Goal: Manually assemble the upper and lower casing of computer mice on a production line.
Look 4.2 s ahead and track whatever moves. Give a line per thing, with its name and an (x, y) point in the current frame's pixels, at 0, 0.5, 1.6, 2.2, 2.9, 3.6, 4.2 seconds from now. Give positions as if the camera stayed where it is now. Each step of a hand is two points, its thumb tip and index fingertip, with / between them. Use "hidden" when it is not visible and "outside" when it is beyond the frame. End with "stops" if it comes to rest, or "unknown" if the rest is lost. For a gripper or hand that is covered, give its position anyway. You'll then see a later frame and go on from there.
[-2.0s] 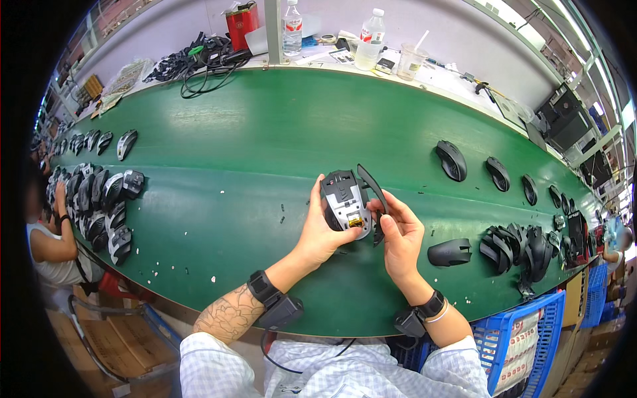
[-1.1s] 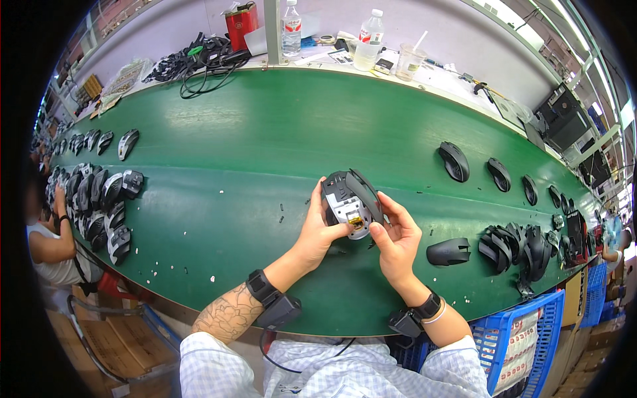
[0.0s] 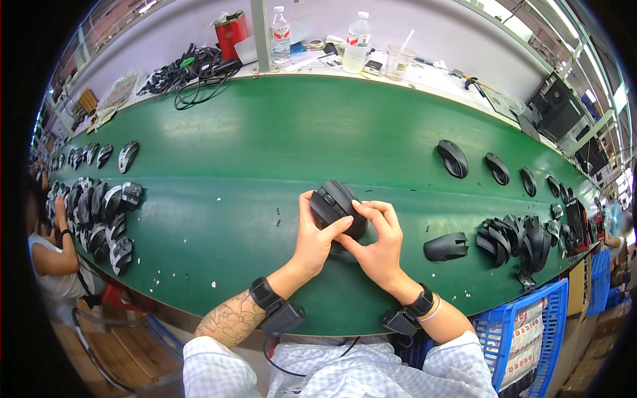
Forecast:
computer mouse body: (337, 211) (322, 196) (328, 198) (334, 204) (349, 205) (353, 201) (392, 173)
black mouse top cover: (340, 206) (327, 190) (330, 190) (337, 198) (351, 199) (356, 195) (393, 169)
left hand: (347, 217)/(326, 192) (322, 187)/(310, 168) (304, 179)/(315, 176) (291, 174)/(308, 186) (337, 193)/(342, 227) (345, 209)/(352, 225) (502, 345)/(529, 350)
right hand: (340, 234)/(358, 202) (355, 202)/(345, 210) (339, 216)/(345, 193) (339, 223)/(352, 186) (351, 203)/(356, 193) (352, 206)/(362, 188) (384, 178)/(414, 160)

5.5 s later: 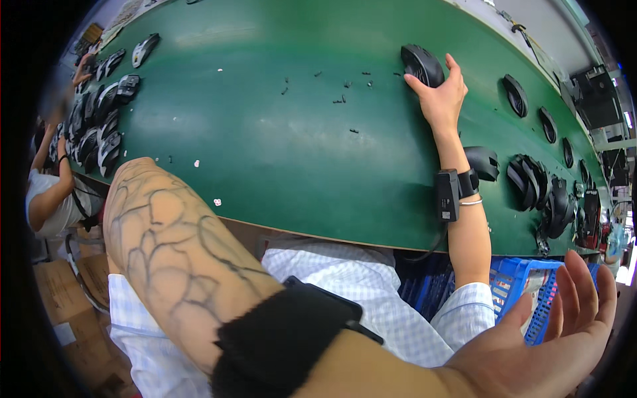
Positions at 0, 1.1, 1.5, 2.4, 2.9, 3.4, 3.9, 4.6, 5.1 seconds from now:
computer mouse body: (422, 68) (438, 70) (437, 43) stops
black mouse top cover: (424, 64) (428, 67) (438, 59) stops
left hand: (502, 252)/(537, 244) (346, 164)/(366, 151) (347, 168)/(370, 155) (347, 176)/(358, 167) (309, 99)/(321, 82) (390, 147)/(406, 148) (396, 195)/(406, 159) (350, 79)/(347, 48) (354, 89)/(354, 65)
right hand: (408, 78)/(449, 59) (410, 76)/(457, 66) (404, 72)/(440, 59) (398, 85)/(401, 60) (371, 117)/(373, 116) (346, 134)/(350, 129) (350, 130)/(354, 123) (351, 138)/(351, 136) (351, 160)/(337, 166)

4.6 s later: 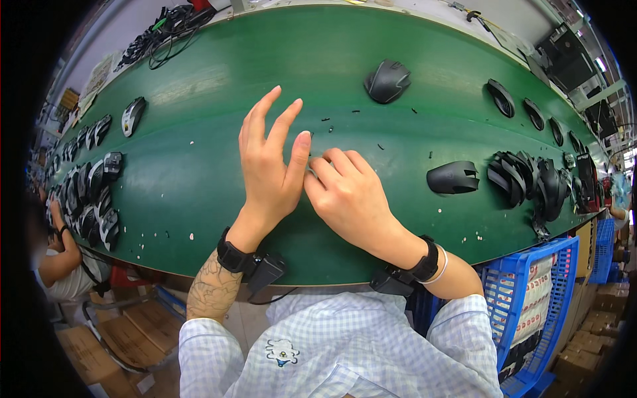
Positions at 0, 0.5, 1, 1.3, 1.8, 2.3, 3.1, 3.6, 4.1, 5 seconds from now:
left hand: (307, 135)/(299, 103) (313, 143)/(309, 117) (315, 144)/(311, 123) (298, 138)/(299, 117) (317, 137)/(316, 111) (320, 144)/(314, 121) (303, 126)/(306, 111) (281, 126)/(278, 111) (241, 133)/(234, 117) (301, 142)/(282, 148)
right hand: (323, 187)/(323, 186) (328, 207)/(316, 216) (322, 209)/(320, 210) (314, 220)/(328, 217) (323, 240)/(317, 222) (353, 242)/(343, 233) (404, 277)/(398, 266) (424, 292)/(418, 279) (452, 294)/(449, 279) (434, 285)/(429, 268)

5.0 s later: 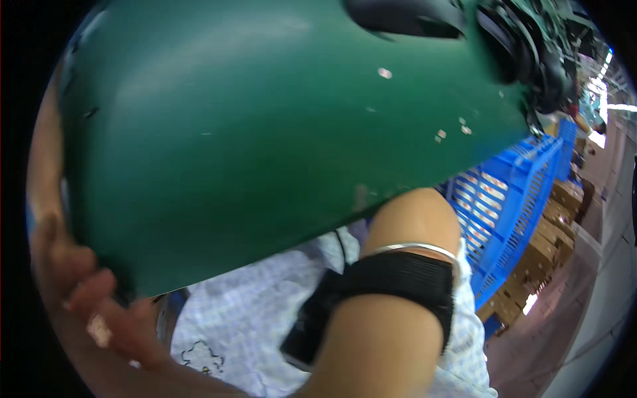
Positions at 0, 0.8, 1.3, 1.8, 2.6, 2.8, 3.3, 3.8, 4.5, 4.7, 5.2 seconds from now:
black mouse top cover: (405, 16) (405, 16) (405, 16) (405, 16) (405, 16) (405, 16) (405, 16) (405, 16) outside outside hidden
right hand: (400, 279)/(386, 253) (204, 333)/(157, 315) (128, 109)/(117, 112) (147, 104)/(145, 116) (136, 111)/(124, 118) (133, 116)/(121, 123) outside outside outside outside unknown

